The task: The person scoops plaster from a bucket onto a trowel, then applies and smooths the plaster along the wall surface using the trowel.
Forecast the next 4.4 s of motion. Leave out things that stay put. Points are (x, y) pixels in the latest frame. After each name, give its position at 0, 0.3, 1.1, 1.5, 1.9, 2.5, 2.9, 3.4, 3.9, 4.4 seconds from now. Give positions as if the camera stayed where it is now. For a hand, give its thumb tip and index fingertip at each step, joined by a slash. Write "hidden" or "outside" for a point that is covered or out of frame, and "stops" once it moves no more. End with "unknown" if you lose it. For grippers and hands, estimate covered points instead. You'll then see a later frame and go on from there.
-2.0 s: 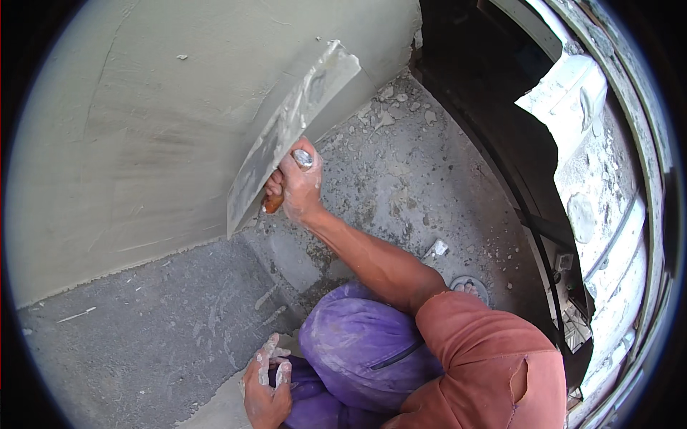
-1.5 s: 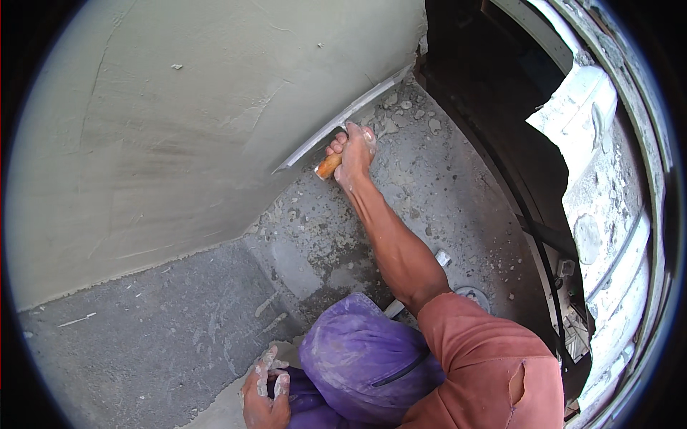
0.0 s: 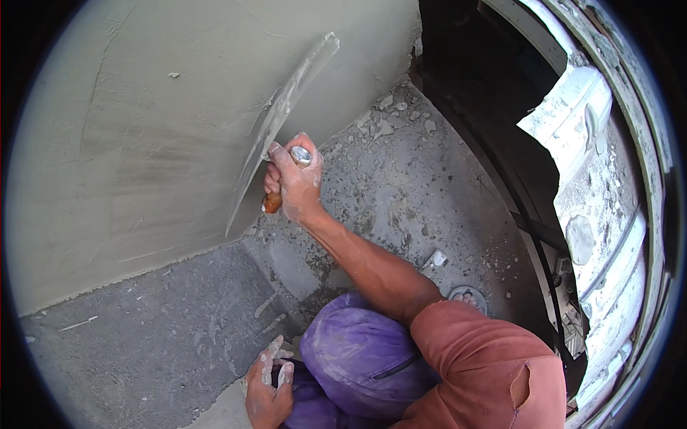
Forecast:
steel plastering trowel with wooden handle: (275, 129) (351, 128) (234, 109) (329, 152) (311, 152) (243, 173) (325, 134) (256, 139) (353, 107) (302, 137)
left hand: (286, 367)/(277, 341) (286, 370)/(277, 345) (294, 372)/(283, 346) (288, 380)/(277, 356) (290, 383)/(277, 360) (289, 379)/(277, 356) (291, 381)/(281, 355) (293, 372)/(283, 347) (292, 370)/(283, 345) (290, 366)/(279, 342)
right hand: (271, 145)/(287, 158) (361, 129)/(369, 135) (245, 131)/(260, 150) (333, 161)/(340, 169) (313, 153)/(323, 161) (242, 204)/(259, 208) (333, 134)/(343, 143) (251, 169)/(271, 178) (365, 104)/(374, 112) (298, 147)/(309, 157)

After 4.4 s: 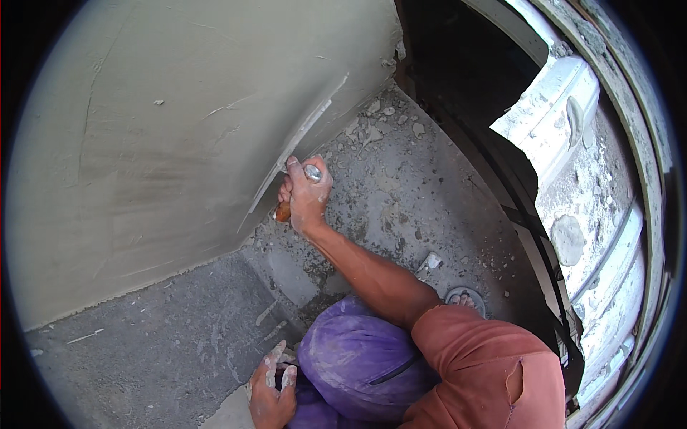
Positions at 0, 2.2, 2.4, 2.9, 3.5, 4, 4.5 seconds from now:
steel plastering trowel with wooden handle: (293, 148) (321, 93) (348, 100) (317, 73) (323, 64) (325, 113) (316, 104)
right hand: (290, 158)/(301, 167) (328, 98)/(339, 112) (356, 100)/(364, 113) (320, 83)/(335, 97) (335, 68)/(349, 80) (330, 114)/(342, 126) (322, 109)/(334, 120)

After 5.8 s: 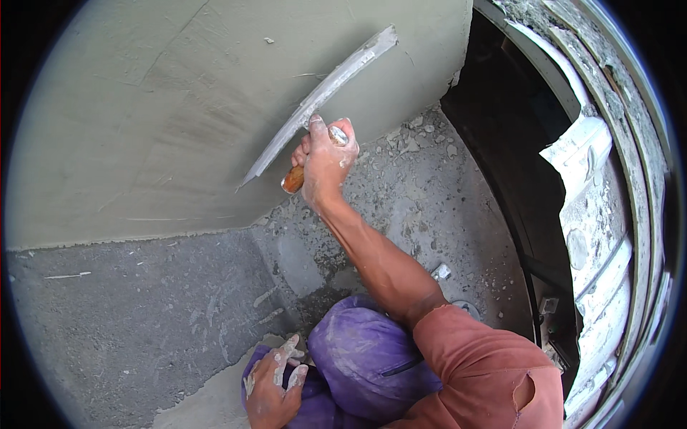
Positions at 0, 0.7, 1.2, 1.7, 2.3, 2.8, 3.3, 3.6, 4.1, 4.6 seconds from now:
steel plastering trowel with wooden handle: (311, 105) (333, 177) (314, 161) (224, 91) (331, 141) (367, 140) (312, 96) (276, 74) (99, 17) hidden
left hand: (305, 368)/(294, 341) (302, 385)/(289, 357) (309, 389)/(296, 359) (315, 377)/(304, 348) (313, 385)/(303, 357) (310, 375)/(301, 347) (313, 351)/(306, 327) (309, 397)/(298, 375) outside outside
right hand: (314, 118)/(326, 134) (343, 177)/(348, 184) (322, 160)/(330, 169) (227, 104)/(245, 118) (339, 143)/(347, 152) (377, 139)/(384, 144) (328, 95)/(342, 109) (283, 70)/(300, 84) (92, 39)/(88, 59) unknown

